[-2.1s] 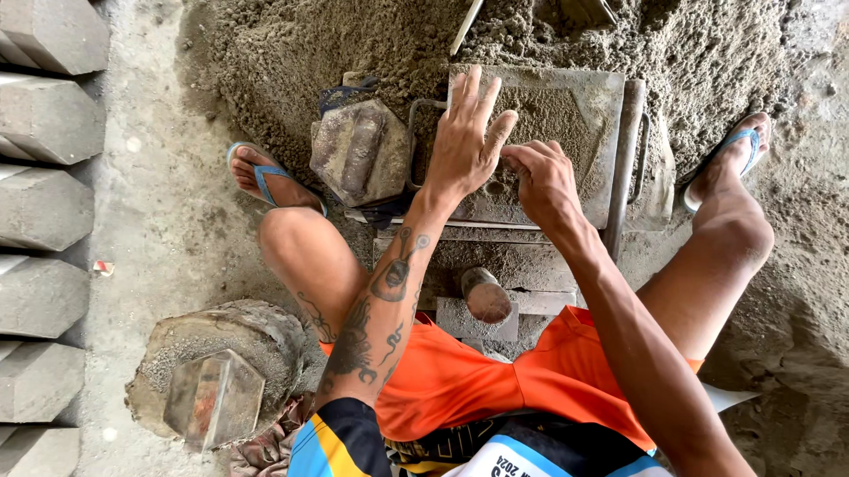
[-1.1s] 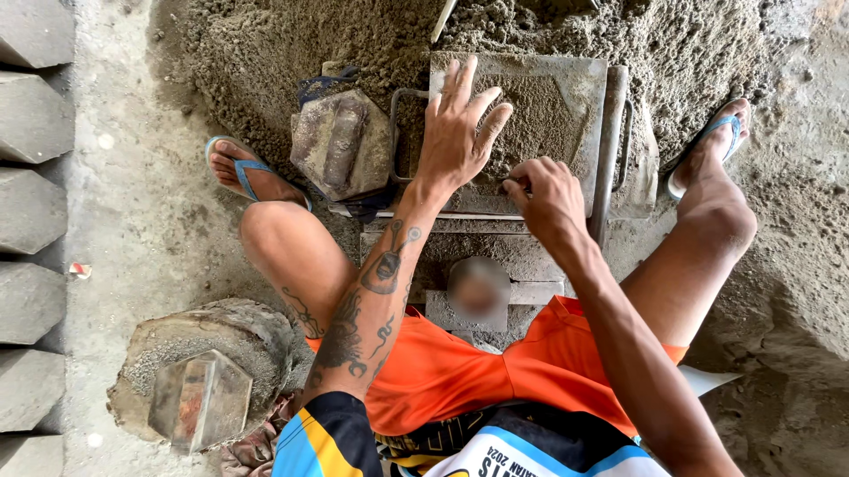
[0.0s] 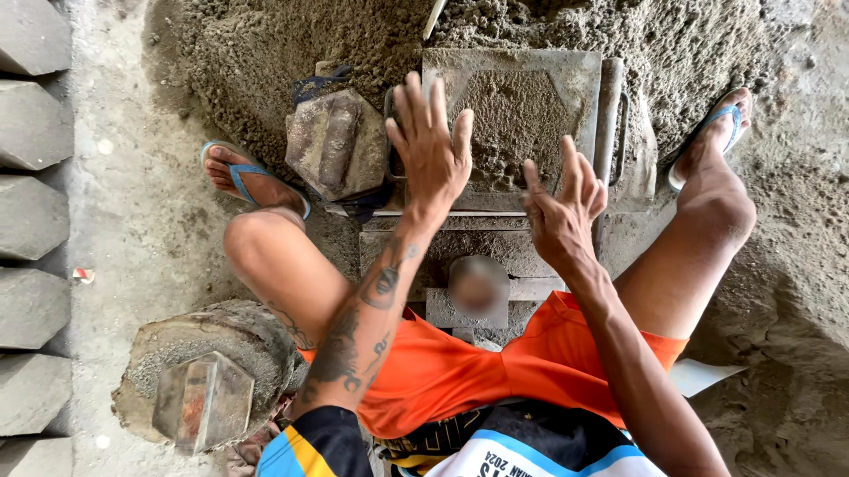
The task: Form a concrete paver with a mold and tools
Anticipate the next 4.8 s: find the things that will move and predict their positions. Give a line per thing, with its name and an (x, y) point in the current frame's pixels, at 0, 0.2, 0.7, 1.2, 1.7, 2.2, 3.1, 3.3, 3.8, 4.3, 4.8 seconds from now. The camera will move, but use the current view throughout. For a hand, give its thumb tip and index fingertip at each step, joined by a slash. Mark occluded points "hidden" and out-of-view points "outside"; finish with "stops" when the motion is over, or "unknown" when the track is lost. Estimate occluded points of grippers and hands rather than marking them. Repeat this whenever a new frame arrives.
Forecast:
left hand: (466, 117)/(438, 78) (483, 129)/(445, 85) (402, 114)/(378, 56) (392, 108)/(379, 37) (421, 103)/(412, 46) (476, 107)/(479, 58) (486, 80)/(501, 50) (473, 68)/(485, 37) (463, 75)/(476, 31) (439, 112)/(447, 53) (359, 159)/(315, 152)
right hand: (533, 193)/(528, 166) (555, 178)/(561, 146) (451, 179)/(512, 127) (414, 204)/(464, 143) (449, 186)/(505, 126) (562, 142)/(591, 94) (526, 80)/(508, 40) (547, 58)/(524, 31) (571, 93)/(537, 74) (558, 108)/(577, 57) (352, 131)/(330, 124)

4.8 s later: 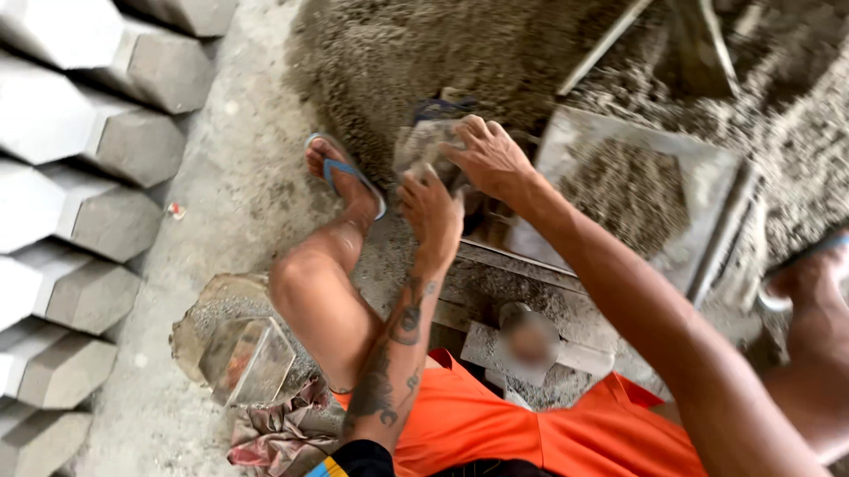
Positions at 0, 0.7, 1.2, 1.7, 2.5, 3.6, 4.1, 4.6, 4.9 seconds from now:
hexagonal metal press plate with handle: (435, 159) (444, 143) (637, 201) (630, 208) (617, 211) stops
thick metal rod: (720, 238) (720, 238) (720, 238) (720, 238) (720, 238) (724, 218) (662, 259) (669, 296) (609, 345)
left hand: (462, 189)/(424, 172) (454, 162)/(444, 121) (608, 202)/(653, 183) (613, 217)/(645, 196) (625, 210)/(612, 155) (577, 182)/(496, 144) (563, 186)/(488, 146) (569, 175)/(494, 144) (502, 154)/(478, 162)
right hand: (464, 163)/(446, 151) (468, 156)/(464, 129) (642, 234)/(666, 189) (637, 239)/(660, 202) (676, 248)/(708, 232) (730, 242)/(682, 290) (641, 289)/(621, 333) (668, 313)/(640, 360) (620, 366)/(608, 417)

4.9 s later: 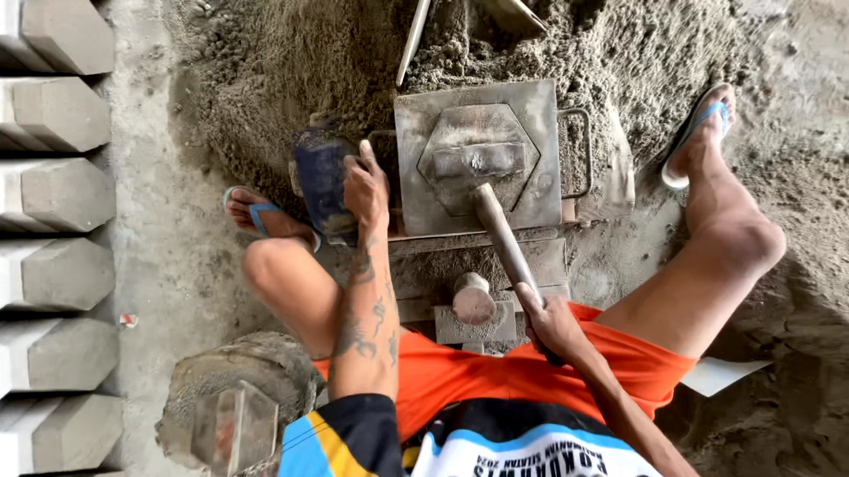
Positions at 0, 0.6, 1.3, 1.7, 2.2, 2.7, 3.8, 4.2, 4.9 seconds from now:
hexagonal metal press plate with handle: (478, 159) (478, 159) (478, 159) (478, 159) (478, 159) (478, 159) (490, 209) (498, 305) (493, 304)
square steel mold with side handles: (479, 159) (479, 159) (479, 159) (479, 159) (479, 159) (479, 159) (490, 210) (498, 300) (483, 271)
thick metal rod: (515, 269) (502, 155) (514, 160) (499, 192) (526, 195) (633, 171) (625, 173) stops
left hand: (367, 146)/(357, 160) (416, 136)/(364, 140) (427, 147)/(363, 148) (425, 135)/(359, 143) (427, 141)/(364, 146) (418, 148)/(360, 144) (383, 208)/(390, 223) (397, 279)/(408, 309) (406, 276)/(421, 299)
right hand: (528, 283)/(536, 330) (514, 176)/(499, 231) (527, 160)/(511, 206) (501, 198)/(497, 242) (534, 202)/(527, 247) (636, 177)/(619, 209) (571, 163)/(564, 162) (580, 249)/(576, 249) (547, 258)/(554, 278)

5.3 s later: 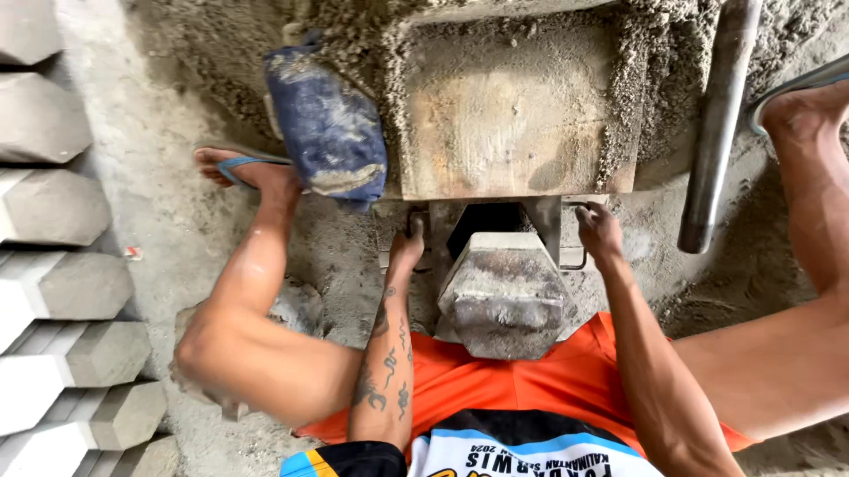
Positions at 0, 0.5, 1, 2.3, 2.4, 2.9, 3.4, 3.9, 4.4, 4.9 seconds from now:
hexagonal metal press plate with handle: (505, 303) (505, 303) (505, 303) (502, 298) (502, 299) (500, 301) (453, 270) (289, 103) (298, 100) (298, 100)
square steel mold with side handles: (496, 228) (485, 214) (485, 230) stops
left hand: (420, 218)/(413, 234) (431, 239)/(427, 235) (418, 255)/(421, 243) (505, 331)/(498, 282) (507, 332)/(498, 283) (491, 316)/(495, 288) (457, 292)/(448, 247) (318, 121)/(277, 114) (290, 201)/(296, 183) (403, 234)/(432, 228)
right hand: (575, 209)/(576, 209) (570, 240)/(564, 225) (553, 248)/(541, 239) (514, 316)/(511, 277) (512, 318)/(513, 278) (507, 317)/(511, 280) (472, 290)/(462, 252) (344, 119)/(291, 99) (457, 162)/(450, 151) (584, 236)/(549, 235)

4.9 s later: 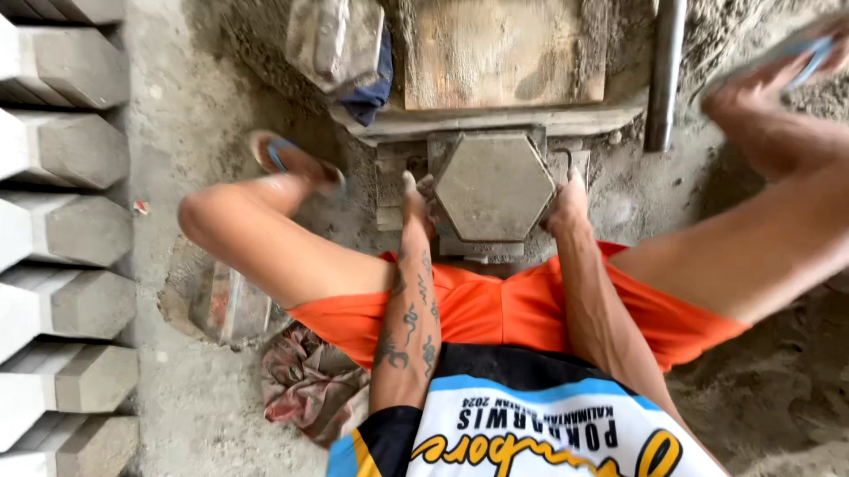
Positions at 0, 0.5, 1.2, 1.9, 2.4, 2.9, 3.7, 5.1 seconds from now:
fresh hexagonal concrete paver: (494, 187) (483, 189) hidden hidden hidden outside outside outside
left hand: (406, 174)/(432, 178) (425, 182)/(439, 178) unknown
right hand: (569, 163)/(538, 176) (557, 69)/(511, 94) unknown

